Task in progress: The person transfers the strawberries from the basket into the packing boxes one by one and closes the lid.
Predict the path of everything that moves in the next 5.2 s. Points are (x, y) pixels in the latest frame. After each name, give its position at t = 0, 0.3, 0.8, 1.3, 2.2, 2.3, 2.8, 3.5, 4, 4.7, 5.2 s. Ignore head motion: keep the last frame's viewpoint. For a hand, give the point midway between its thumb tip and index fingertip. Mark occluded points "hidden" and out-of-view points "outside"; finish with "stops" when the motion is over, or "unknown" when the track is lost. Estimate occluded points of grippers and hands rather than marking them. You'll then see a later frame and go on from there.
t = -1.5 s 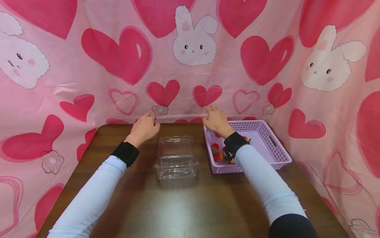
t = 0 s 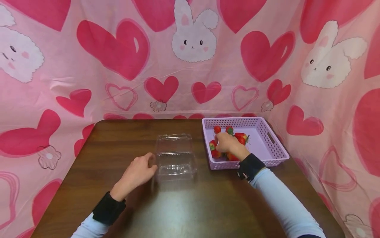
large red-yellow strawberry: (216, 153) (216, 153) (216, 153) (216, 153) (215, 153) (215, 153) (215, 153) (216, 152) (216, 149) (218, 146) (211, 145)
left hand: (154, 164) (155, 165) (156, 167) (155, 168) stops
right hand: (217, 147) (218, 152) (218, 154) (218, 155) (215, 155) (215, 155) (216, 155) (217, 154) (218, 152) (218, 147) (213, 147)

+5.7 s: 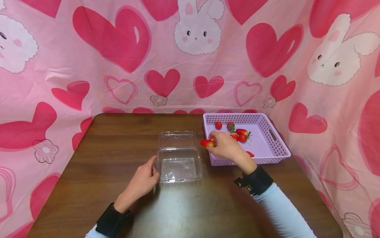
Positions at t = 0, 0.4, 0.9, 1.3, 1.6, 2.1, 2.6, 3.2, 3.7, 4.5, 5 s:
large red-yellow strawberry: (208, 143) (201, 147) (192, 151) (186, 155) (182, 158) (178, 160) (175, 162) (174, 163) (175, 163) (170, 161) (170, 161)
right hand: (209, 146) (201, 149) (192, 153) (186, 158) (182, 160) (177, 163) (174, 164) (174, 165) (176, 168) (172, 167) (172, 166)

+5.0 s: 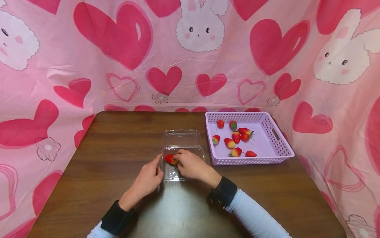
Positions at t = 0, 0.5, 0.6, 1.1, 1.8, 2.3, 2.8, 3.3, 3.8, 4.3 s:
right hand: (174, 165) (174, 164) (174, 163) (180, 157) (203, 142) (225, 143) (236, 150) stops

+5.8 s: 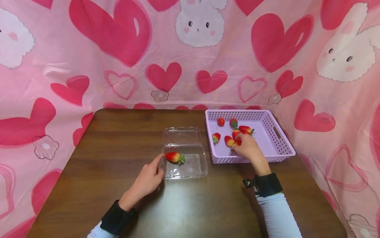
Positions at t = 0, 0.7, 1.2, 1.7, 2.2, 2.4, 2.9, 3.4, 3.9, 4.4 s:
large red-yellow strawberry: (235, 146) (233, 143) (231, 143) (223, 148) (222, 147) (221, 147) (222, 144) (221, 140) (216, 137) (204, 140)
right hand: (235, 144) (232, 139) (231, 140) (229, 142) (223, 148) (223, 148) (223, 146) (222, 142) (216, 138) (204, 143)

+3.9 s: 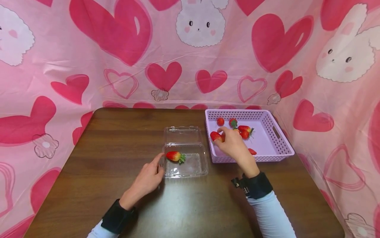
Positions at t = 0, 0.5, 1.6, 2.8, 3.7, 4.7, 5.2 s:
large red-yellow strawberry: (216, 137) (205, 140) (189, 154) stops
right hand: (216, 138) (204, 142) (187, 156) (189, 152) (201, 146) (226, 143) (237, 146)

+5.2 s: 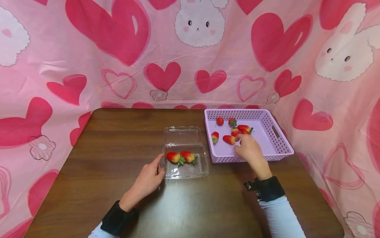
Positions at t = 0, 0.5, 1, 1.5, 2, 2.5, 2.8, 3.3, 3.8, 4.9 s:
small red strawberry with thin stem: hidden hidden hidden hidden hidden (245, 145) (244, 142) (241, 139) (237, 139) (225, 140)
right hand: (237, 145) (244, 150) (248, 152) (247, 153) (246, 153) (244, 147) (244, 143) (240, 140) (236, 139) (222, 141)

